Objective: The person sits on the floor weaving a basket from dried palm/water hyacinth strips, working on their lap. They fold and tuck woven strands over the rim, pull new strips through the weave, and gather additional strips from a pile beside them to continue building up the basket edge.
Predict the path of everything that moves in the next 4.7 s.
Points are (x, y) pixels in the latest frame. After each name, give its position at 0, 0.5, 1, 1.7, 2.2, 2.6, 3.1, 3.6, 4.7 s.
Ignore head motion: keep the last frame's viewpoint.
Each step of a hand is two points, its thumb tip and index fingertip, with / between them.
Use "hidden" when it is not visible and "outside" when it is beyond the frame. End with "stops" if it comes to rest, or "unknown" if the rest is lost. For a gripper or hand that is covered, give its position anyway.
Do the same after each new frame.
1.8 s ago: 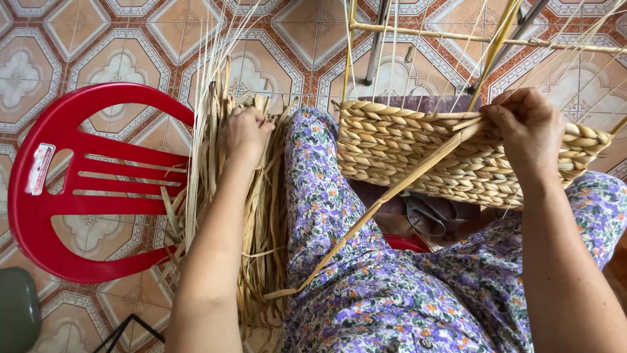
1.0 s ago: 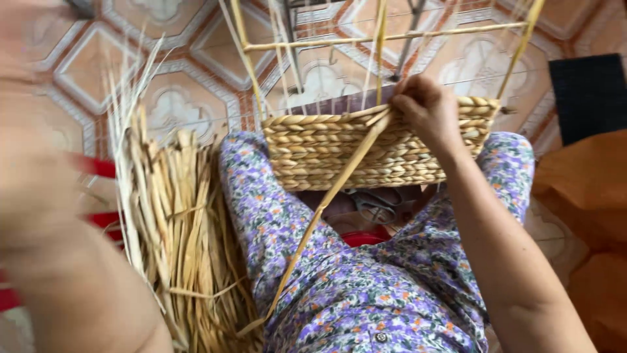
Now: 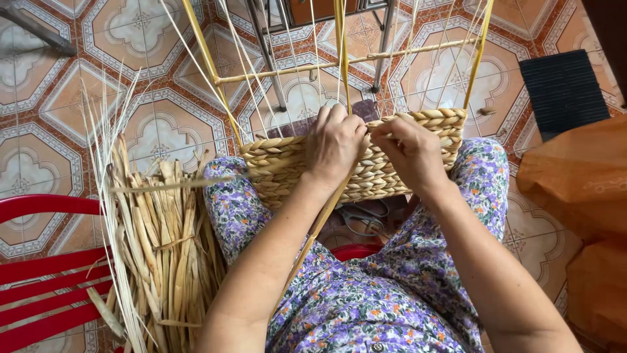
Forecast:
long dried water hyacinth strip: (318, 224) (298, 163) (276, 97) outside (382, 79) (348, 91) (288, 124) (210, 180) (210, 180)
long dried water hyacinth strip: (196, 182) (201, 197) (222, 203) (319, 218) (324, 204) (321, 215) (314, 227) (314, 227) (261, 121)
left hand: (364, 126)/(357, 125) (341, 143)/(348, 133) (343, 139)/(342, 130) (349, 93)/(341, 81) (298, 132)/(306, 125) (282, 130)/(291, 125) (235, 151)/(245, 148) (240, 166)/(268, 195) (331, 126)/(337, 105)
right hand: (377, 138)/(383, 134) (369, 111)/(369, 105) (364, 116)/(369, 104) (354, 112)/(359, 108) (356, 116)/(354, 106) (359, 116)/(357, 106) (381, 116)/(376, 106) (385, 126)/(378, 117) (346, 124)/(345, 115)

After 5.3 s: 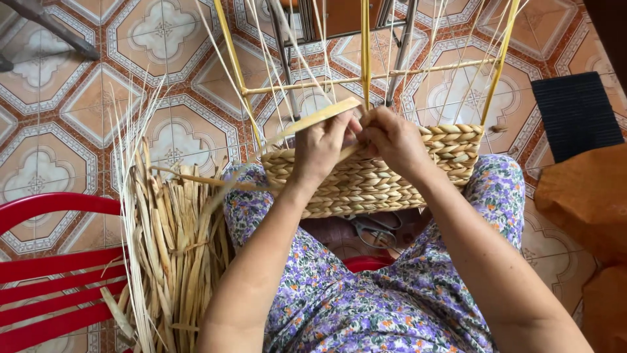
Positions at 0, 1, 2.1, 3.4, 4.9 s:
long dried water hyacinth strip: (230, 183) (299, 165) (150, 51) (228, 166) (206, 158)
long dried water hyacinth strip: (289, 130) (222, 124) (243, 205) (241, 203) (304, 146)
left hand: (348, 111)/(357, 126) (299, 187)/(291, 177) (292, 131)/(307, 106) (315, 176)/(310, 168) (298, 159)/(302, 142)
right hand: (368, 130)/(365, 128) (346, 144)/(341, 125) (337, 137)/(338, 136) (368, 67)/(374, 66) (327, 149)/(321, 129)

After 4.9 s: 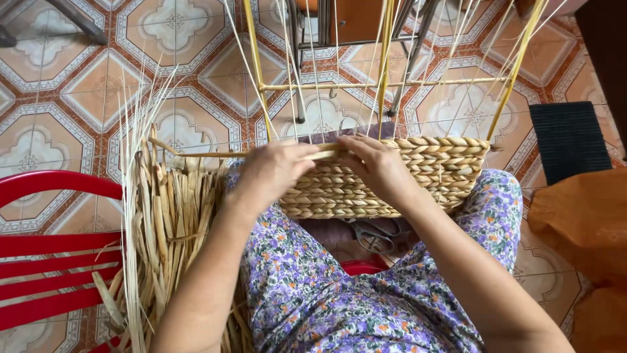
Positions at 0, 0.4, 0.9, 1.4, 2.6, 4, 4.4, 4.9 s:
long dried water hyacinth strip: (220, 154) (228, 164) (239, 75) (234, 166) (248, 73) (230, 171) (223, 169) (184, 160)
long dried water hyacinth strip: (321, 152) (279, 68) (233, 207) (230, 213) (312, 162) (246, 107) (229, 174) (224, 173)
left hand: (313, 164)/(320, 147) (331, 145)/(332, 142) (299, 123)/(323, 113) (330, 185)/(325, 141) (309, 152)/(303, 136) (329, 158)/(328, 144) (311, 167)/(297, 147) (285, 150)/(272, 137)
right hand: (344, 157)/(341, 137) (347, 142)/(349, 135) (343, 139)/(345, 139) (347, 132)/(348, 125) (330, 142)/(327, 139) (321, 142)/(323, 134) (318, 134)/(322, 129) (302, 148)/(302, 137)

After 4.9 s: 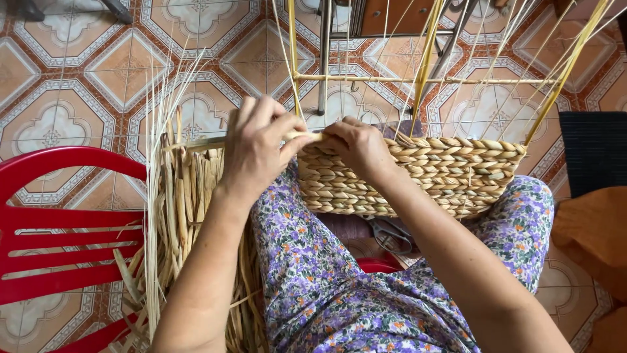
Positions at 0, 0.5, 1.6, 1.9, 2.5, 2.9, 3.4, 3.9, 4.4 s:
long dried water hyacinth strip: (211, 144) (250, 70) (203, 177) (236, 171) (286, 162) (303, 149) (210, 121) (306, 66) (251, 100)
long dried water hyacinth strip: (246, 161) (240, 159) (209, 149) (265, 68) (242, 136) (256, 154) (272, 173) (287, 190) (285, 182)
left hand: (313, 141)/(302, 127) (329, 101)/(327, 102) (307, 145)/(297, 138) (307, 135)/(306, 130) (300, 136)/(285, 116) (300, 166)/(291, 127) (288, 136)/(272, 134) (288, 115)/(297, 104) (254, 110)/(266, 123)
right hand: (327, 141)/(328, 130) (342, 130)/(342, 126) (309, 141)/(312, 131) (319, 131)/(322, 122) (313, 134)/(313, 131) (316, 121)/(320, 117) (293, 139)/(298, 130) (307, 118)/(313, 116) (324, 104)/(317, 96)

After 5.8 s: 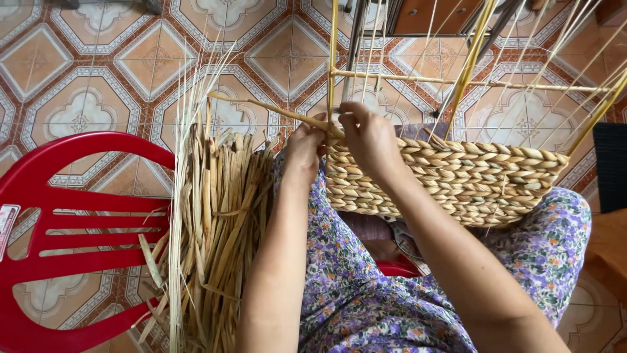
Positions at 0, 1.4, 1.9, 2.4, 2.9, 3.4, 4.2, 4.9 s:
long dried water hyacinth strip: (279, 110) (383, 134) (396, 119) (368, 136) (438, 162) (376, 142) (374, 145) (376, 149)
long dried water hyacinth strip: hidden (334, 151) (351, 163) (353, 173) (367, 106) (373, 132) (375, 134) (376, 137)
left hand: (324, 128)/(330, 117) (334, 128)/(333, 127) (336, 120)/(336, 123) (338, 114)/(343, 116) (346, 126)/(349, 124) (355, 125)/(363, 120) (233, 177)/(226, 177) (240, 171)/(235, 168)
right hand: (341, 114)/(338, 107) (360, 156)/(347, 145) (347, 135)/(345, 129) (374, 150)/(378, 134) (361, 122)/(359, 110) (383, 136)/(396, 129) (405, 145)/(403, 136) (407, 147)/(402, 139)

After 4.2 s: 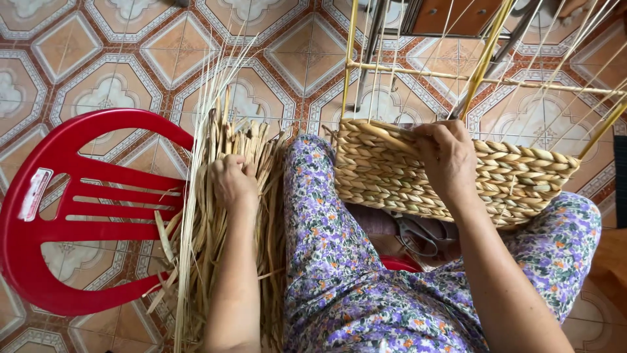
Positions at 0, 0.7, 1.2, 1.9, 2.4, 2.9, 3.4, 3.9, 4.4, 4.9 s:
long dried water hyacinth strip: (390, 138) (392, 142) (419, 154) (419, 154) (388, 145) (388, 176) (409, 197) (403, 62) (409, 135) (404, 133)
long dried water hyacinth strip: (392, 127) (392, 130) (408, 135) (408, 135) (379, 125) hidden hidden hidden hidden hidden
long dried water hyacinth strip: hidden (266, 146) (291, 171) outside (546, 214) (535, 198) (546, 208) (550, 219) (553, 233) (533, 202)
left hand: (249, 164)/(242, 164) (257, 159)/(252, 155) (291, 180)/(285, 169) (357, 131)/(355, 125) (365, 126)/(361, 125) (366, 140)/(374, 115) (375, 117)/(373, 116) (379, 115)/(380, 116) (389, 122)/(391, 125) (395, 125)/(396, 122)
right hand: (422, 140)/(420, 131) (424, 143)/(419, 134) (309, 163)/(309, 154) outside/(625, 132) (393, 126)/(397, 123) (370, 126)/(379, 125) (405, 160)/(392, 147) (391, 124)/(394, 124) (427, 140)/(440, 136) (414, 146)/(416, 133)

